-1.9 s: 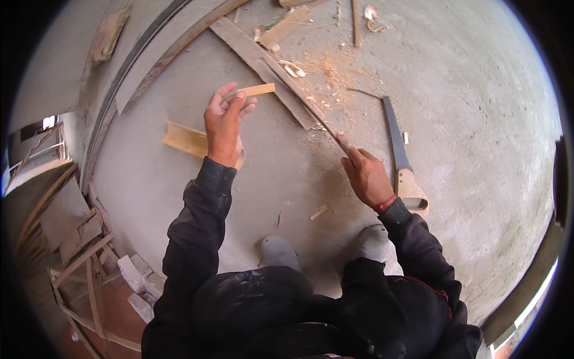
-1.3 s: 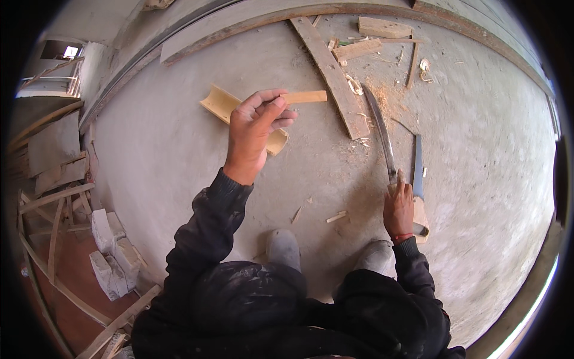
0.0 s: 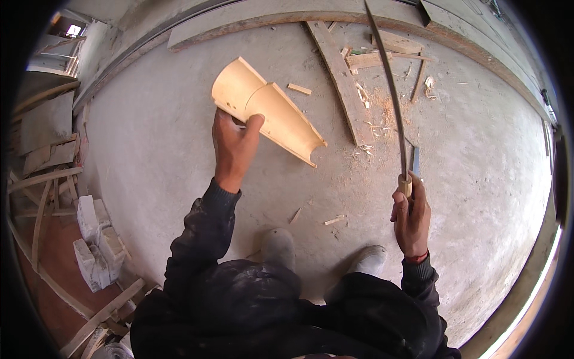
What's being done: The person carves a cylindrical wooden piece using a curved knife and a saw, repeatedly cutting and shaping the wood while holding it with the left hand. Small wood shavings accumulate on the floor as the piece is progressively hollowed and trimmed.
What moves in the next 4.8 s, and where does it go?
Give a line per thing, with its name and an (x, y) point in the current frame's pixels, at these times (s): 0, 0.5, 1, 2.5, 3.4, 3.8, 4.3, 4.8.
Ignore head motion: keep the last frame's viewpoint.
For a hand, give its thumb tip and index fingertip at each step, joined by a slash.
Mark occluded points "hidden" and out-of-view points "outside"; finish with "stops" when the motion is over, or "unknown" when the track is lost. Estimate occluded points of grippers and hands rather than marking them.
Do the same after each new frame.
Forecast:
long knife with wooden handle: (398, 117) (311, 102) (313, 104) (316, 111) (355, 92) (380, 95) (342, 102) (351, 104)
split bamboo half-tube: (269, 109) (297, 124) (319, 129) (323, 128) (351, 137) (339, 109) (333, 104) (335, 102)
left hand: (255, 113)/(246, 99) (315, 146)/(288, 109) (316, 157)/(303, 110) (326, 167)/(319, 129) (343, 170)/(341, 101) (348, 132)/(340, 118) (331, 129)/(330, 120) (335, 127)/(331, 118)
right hand: (395, 193)/(402, 179) (351, 205)/(368, 177) (349, 207)/(365, 177) (352, 213)/(367, 184) (401, 202)/(404, 183) (394, 213)/(402, 188) (366, 206)/(380, 176) (372, 204)/(385, 175)

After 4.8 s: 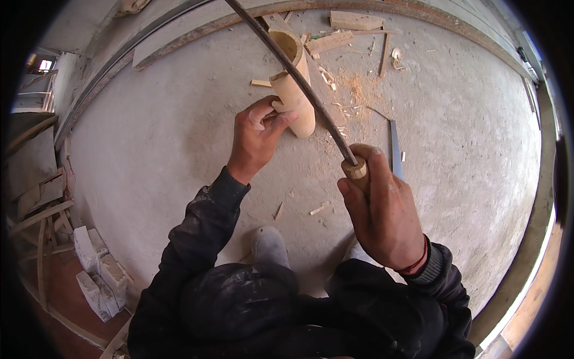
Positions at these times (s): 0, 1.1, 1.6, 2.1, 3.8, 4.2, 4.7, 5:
long knife with wooden handle: (303, 85) (314, 90) (318, 89) (326, 88) (333, 88) (321, 79) (319, 74) (308, 83)
split bamboo half-tube: (292, 88) (301, 89) (306, 91) (312, 92) (309, 89) (319, 86) stops
left hand: (297, 114)/(293, 105) (301, 114)/(299, 106) (309, 116)/(302, 108) (311, 116)/(305, 109) (311, 119)/(305, 112) (286, 106)/(281, 90) unknown
right hand: (345, 185)/(353, 152) (345, 184)/(356, 154) (351, 190)/(363, 161) (358, 190)/(367, 157) (359, 190)/(372, 162) (358, 183)/(369, 155) (361, 182)/(371, 156) (360, 189)/(372, 167)

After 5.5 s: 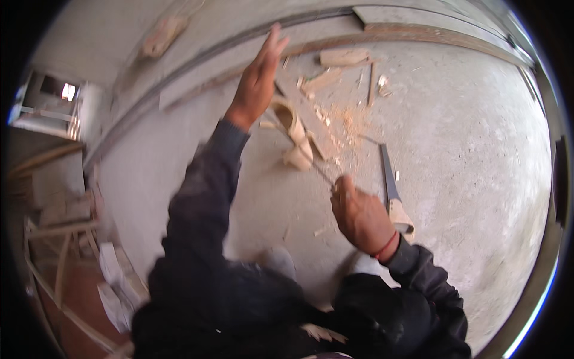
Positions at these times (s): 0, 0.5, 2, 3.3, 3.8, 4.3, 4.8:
long knife with wooden handle: (300, 151) (305, 136) (362, 204) (365, 211) (367, 168) (301, 106) (287, 118)
split bamboo half-tube: (294, 135) (294, 135) (363, 176) (339, 181) (259, 132) (271, 131) (287, 134)
small narrow bamboo strip: hidden (379, 159) (386, 157) (268, 121) stops
left hand: (289, 74)/(287, 54) (124, 120)/(184, 73) (312, 165)/(310, 180) (351, 199)/(356, 158) (287, 153)/(273, 123) (287, 144)/(287, 132) (304, 150)/(300, 144)
right hand: (331, 199)/(339, 187) (331, 180)/(335, 164) (388, 161)/(395, 162) (361, 246)/(374, 232) (374, 223)/(381, 212) (342, 197)/(345, 169) (331, 202)/(332, 172)

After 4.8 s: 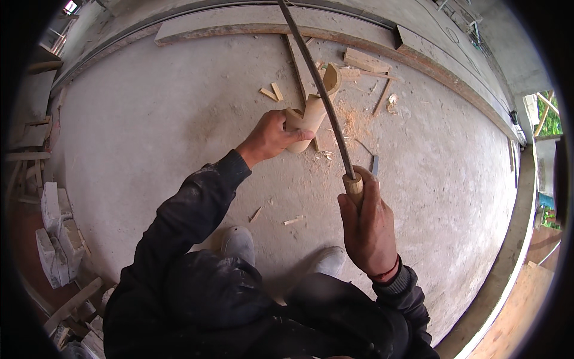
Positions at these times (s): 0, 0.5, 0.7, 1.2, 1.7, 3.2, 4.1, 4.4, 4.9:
long knife with wooden handle: (325, 97) (330, 97) (329, 97) (360, 98) (334, 96) (332, 96) (360, 96) (325, 95) (355, 98)
split bamboo half-tube: (311, 112) (313, 113) (312, 112) (315, 111) (316, 112) (315, 113) (324, 95) (304, 107) (321, 99)
left hand: (314, 135)/(306, 127) (313, 138)/(306, 129) (312, 137)/(306, 128) (315, 138)/(308, 128) (316, 137)/(307, 129) (316, 137)/(307, 128) (318, 130)/(309, 116) (299, 134)/(291, 122) (316, 133)/(309, 124)
right hand: (341, 200)/(354, 170) (342, 198)/(356, 172) (340, 199)/(353, 174) (346, 206)/(363, 177) (341, 195)/(355, 168) (345, 192)/(357, 167) (353, 199)/(371, 170) (335, 191)/(348, 166) (352, 201)/(368, 170)

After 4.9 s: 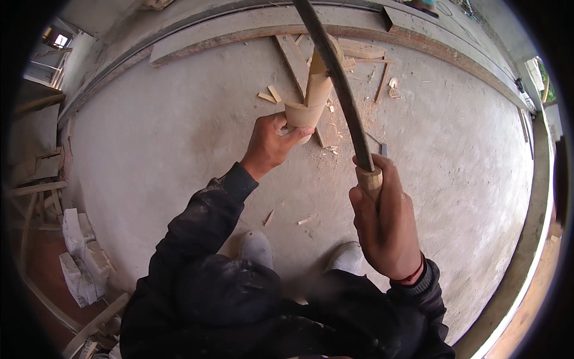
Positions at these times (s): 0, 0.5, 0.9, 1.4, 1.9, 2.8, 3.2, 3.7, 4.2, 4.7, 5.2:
long knife with wooden handle: (343, 90) (365, 102) (308, 96) (424, 98) (363, 144) (363, 144) (364, 131) (373, 99) (312, 105) (305, 106) (307, 107)
split bamboo half-tube: (314, 95) (314, 77) (297, 92) (292, 136) (263, 153) (231, 152) (236, 132) (288, 116) (292, 123) stops
left hand: (314, 131)/(307, 122) (312, 120)/(304, 110) (278, 160)/(258, 125) (295, 146)/(296, 137) (256, 141)/(257, 132) (224, 157)/(225, 147) (241, 151)/(237, 137) (283, 135)/(281, 121) (282, 139)/(285, 125) stops
right hand: (352, 196)/(365, 162) (357, 200)/(370, 160) (330, 179)/(339, 159) (377, 154)/(388, 137) (352, 196)/(352, 181) (300, 139)/(312, 125) (365, 169)/(376, 156) (374, 168)/(381, 153) (351, 208)/(358, 172) (349, 207)/(354, 171) (349, 204)/(355, 172)

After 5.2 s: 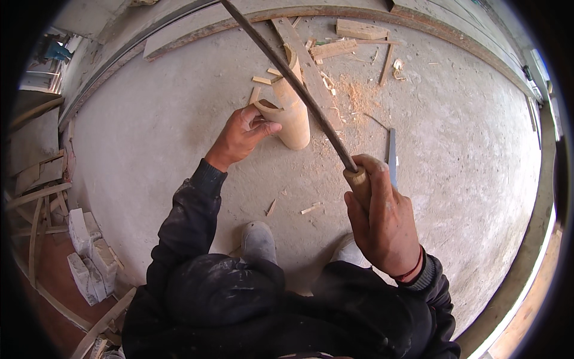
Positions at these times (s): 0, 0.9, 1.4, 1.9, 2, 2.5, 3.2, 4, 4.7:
long knife with wooden handle: (300, 90) (313, 82) (295, 79) (301, 70) (326, 73) (304, 88) (339, 111) (335, 65) (308, 78)
split bamboo half-tube: (289, 106) (290, 103) (283, 99) (282, 89) (288, 81) (288, 88) (288, 88) (285, 96) (286, 88)
small thin bamboo sliver: hidden hidden hidden hidden hidden (263, 80) (269, 92) (252, 77) hidden
left hand: (280, 126)/(282, 110) (290, 123)/(286, 106) (288, 126)/(284, 107) (283, 117)/(276, 100) (286, 114)/(279, 93) (260, 83)/(247, 64) (268, 103)/(261, 94) (284, 113)/(282, 97) (287, 101)/(260, 72)
right hand: (351, 195)/(357, 160) (358, 189)/(365, 157) (348, 183)/(353, 156) (347, 173)/(355, 143) (361, 177)/(370, 147) (344, 173)/(349, 147) (364, 196)/(369, 174) (354, 171)/(366, 136) (345, 179)/(355, 147)

